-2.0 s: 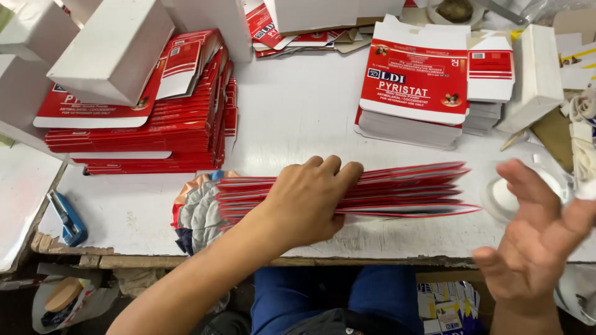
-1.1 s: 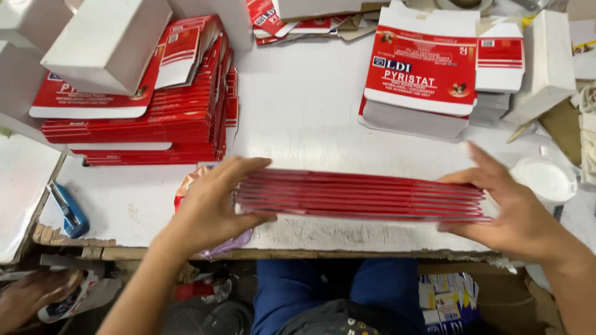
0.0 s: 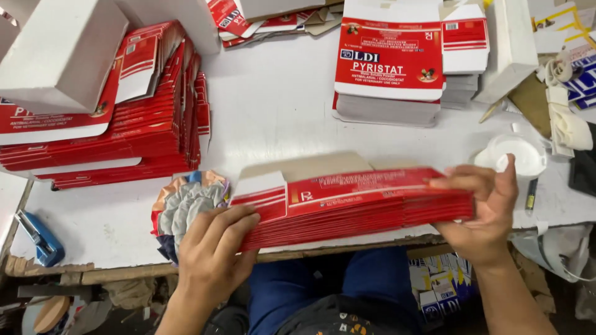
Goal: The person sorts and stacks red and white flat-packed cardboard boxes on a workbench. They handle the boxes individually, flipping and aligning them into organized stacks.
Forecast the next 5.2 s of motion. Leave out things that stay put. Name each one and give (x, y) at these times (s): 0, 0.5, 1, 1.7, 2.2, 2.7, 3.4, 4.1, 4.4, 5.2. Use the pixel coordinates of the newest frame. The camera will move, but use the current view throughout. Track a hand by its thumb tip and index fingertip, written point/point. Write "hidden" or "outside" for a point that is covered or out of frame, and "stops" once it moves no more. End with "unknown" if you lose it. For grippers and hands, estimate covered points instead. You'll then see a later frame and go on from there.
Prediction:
bundle of flat red cartons: (349, 205) (342, 203) (358, 205) (352, 182) (356, 157) (355, 150) (356, 152) (357, 145) (358, 146) (345, 166)
left hand: (254, 241)/(252, 213) (265, 243)/(267, 224) (291, 247)/(293, 220) (282, 227)/(249, 203) (274, 180)/(268, 174) (276, 164)/(279, 159) (298, 148)/(271, 147) (283, 165)/(277, 161) (289, 164)/(276, 163) (299, 184)/(289, 154)
right hand: (421, 209)/(503, 156) (423, 227)/(470, 165) (419, 221)/(432, 161) (417, 197)/(420, 128) (424, 183)/(428, 102) (412, 180)/(415, 92) (424, 177)/(422, 92) (418, 172)/(421, 84) (413, 175)/(417, 85) (409, 194)/(414, 113)

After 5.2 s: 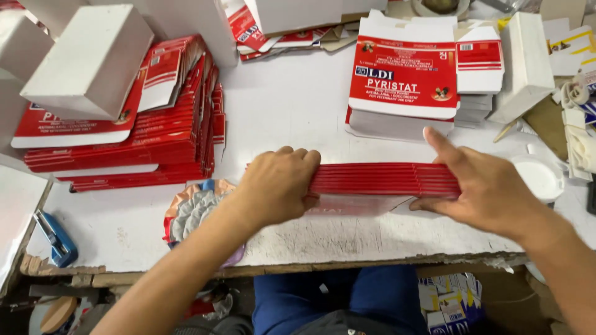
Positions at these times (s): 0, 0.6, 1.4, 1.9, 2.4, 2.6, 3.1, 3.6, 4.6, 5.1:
bundle of flat red cartons: (359, 184) (346, 223) (339, 229) (341, 230) (339, 206) (339, 197) (337, 173) stops
red and white Pyristat carton: (414, 70) (414, 70) (414, 70) (408, 84) (344, 240) (338, 239) (354, 259) (345, 238) (343, 238) (339, 237)
left hand: (315, 203)/(306, 172) (322, 211)/(319, 166) (334, 240)/(342, 218) (335, 238)/(340, 217) (283, 210)/(295, 210) (268, 215)/(274, 218) (287, 217)/(285, 226) (322, 237)/(287, 194) (320, 239)/(284, 198) (320, 238)/(284, 202)
right hand: (424, 217)/(431, 137) (381, 197)/(385, 148) (399, 119)/(403, 76) (419, 106)/(409, 85) (431, 192)/(455, 161) (431, 207)/(476, 156) (448, 206)/(414, 194) (440, 202)/(481, 169) (461, 203)/(471, 180) (395, 210)/(400, 185)

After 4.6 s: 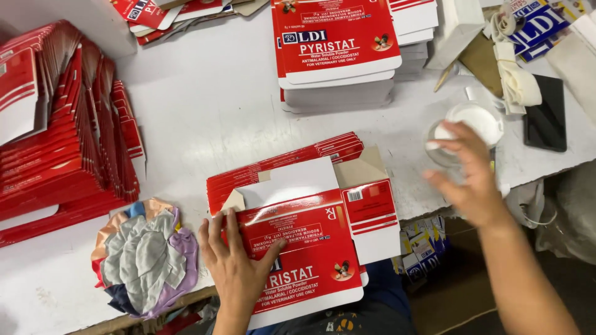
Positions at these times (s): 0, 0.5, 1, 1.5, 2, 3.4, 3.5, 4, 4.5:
red and white Pyristat carton: (305, 244) (302, 244) (300, 249) (320, 270) (297, 268) (294, 257) (295, 248) (296, 250) (296, 276)
red and white Pyristat carton: (345, 32) (345, 32) (345, 32) (345, 32) (345, 32) (345, 32) (345, 32) (335, 37) (309, 179)
left hand: (282, 245)/(229, 212) (282, 244)/(231, 215) (283, 243)/(229, 216) (248, 242)/(241, 209) (224, 239)/(225, 235) (275, 227)/(238, 194) (289, 233)/(241, 197) (312, 246)/(295, 209) (219, 233)/(249, 199)
right hand: (424, 174)/(431, 147) (356, 198)/(357, 170) (267, 230)/(251, 208) (390, 167)/(421, 118) (321, 183)/(313, 150) (352, 180)/(361, 148) (352, 176)/(360, 145) (344, 100)/(333, 50) (357, 189)/(365, 191)

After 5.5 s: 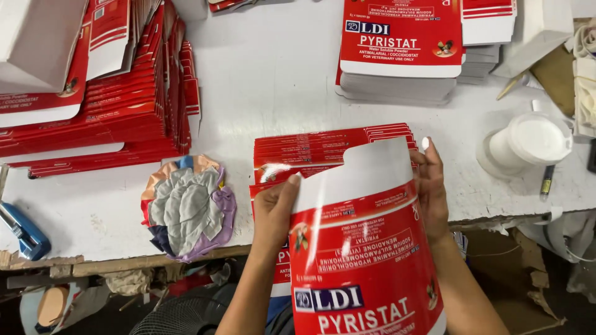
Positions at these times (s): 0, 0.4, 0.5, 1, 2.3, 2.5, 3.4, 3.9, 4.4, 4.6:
red and white Pyristat carton: (363, 256) (321, 249) (325, 247) (314, 243) (308, 239) (331, 241) (333, 223) (337, 230) (333, 232) (332, 232)
left hand: (289, 181)/(293, 207) (246, 213)/(234, 185) (259, 200)/(250, 177) (213, 183)/(244, 170) unknown
right hand: (435, 176)/(431, 140) (407, 174)/(430, 141) (408, 174)/(426, 142) (402, 170)/(421, 137) (385, 200)/(385, 164) (406, 183)/(403, 155) (409, 189)/(429, 139) (408, 189)/(416, 160) (296, 207)/(271, 183) (299, 191)/(278, 174)

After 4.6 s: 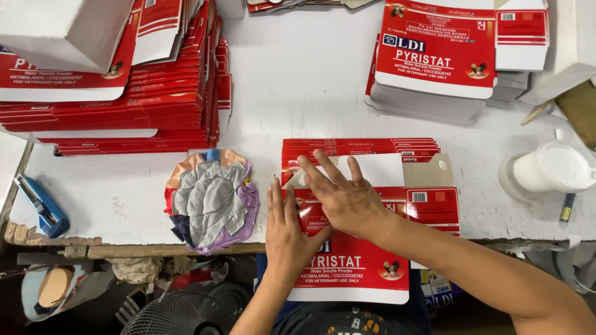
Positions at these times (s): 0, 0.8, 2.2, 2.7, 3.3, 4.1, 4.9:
red and white Pyristat carton: (359, 233) (384, 241) (367, 239) (360, 230) (358, 230) (354, 235) hidden
red and white Pyristat carton: (445, 44) (445, 44) (445, 44) (445, 44) (445, 44) (410, 133) (365, 251)
left hand: (331, 229)/(288, 188) (326, 200)/(328, 178) (351, 222)/(304, 174) (337, 199)/(286, 156) (363, 218)/(359, 193) (304, 203)/(320, 174) (277, 198)/(285, 191)
right hand: (322, 193)/(304, 174) (453, 187)/(500, 143) (479, 184)/(488, 152) (423, 179)/(464, 145) (433, 100)/(465, 53) (441, 188)/(434, 155) (449, 206)/(464, 160)

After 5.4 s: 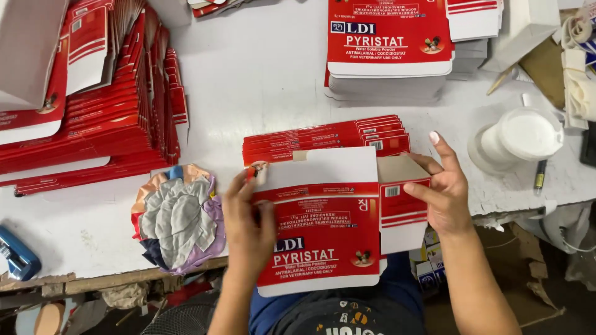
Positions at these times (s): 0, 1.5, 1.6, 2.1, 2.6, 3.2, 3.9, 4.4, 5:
red and white Pyristat carton: (331, 223) (334, 224) (335, 220) (337, 222) (336, 222) (326, 232) (332, 236) (335, 234) (332, 254)
left hand: (278, 208)/(254, 179) (315, 221)/(263, 177) (315, 222)/(264, 178) (317, 222)/(268, 182) (310, 221)/(262, 187) (289, 219)/(264, 198) (267, 205)/(269, 203) (320, 209)/(277, 170) (316, 213)/(278, 187)
right hand: (407, 187)/(432, 136) (498, 159)/(520, 141) (506, 159)/(530, 137) (411, 177)/(421, 151) (292, 211)/(282, 179) (391, 175)/(425, 135) (376, 163)/(371, 133) (362, 200)/(354, 183) (430, 174)/(426, 136)

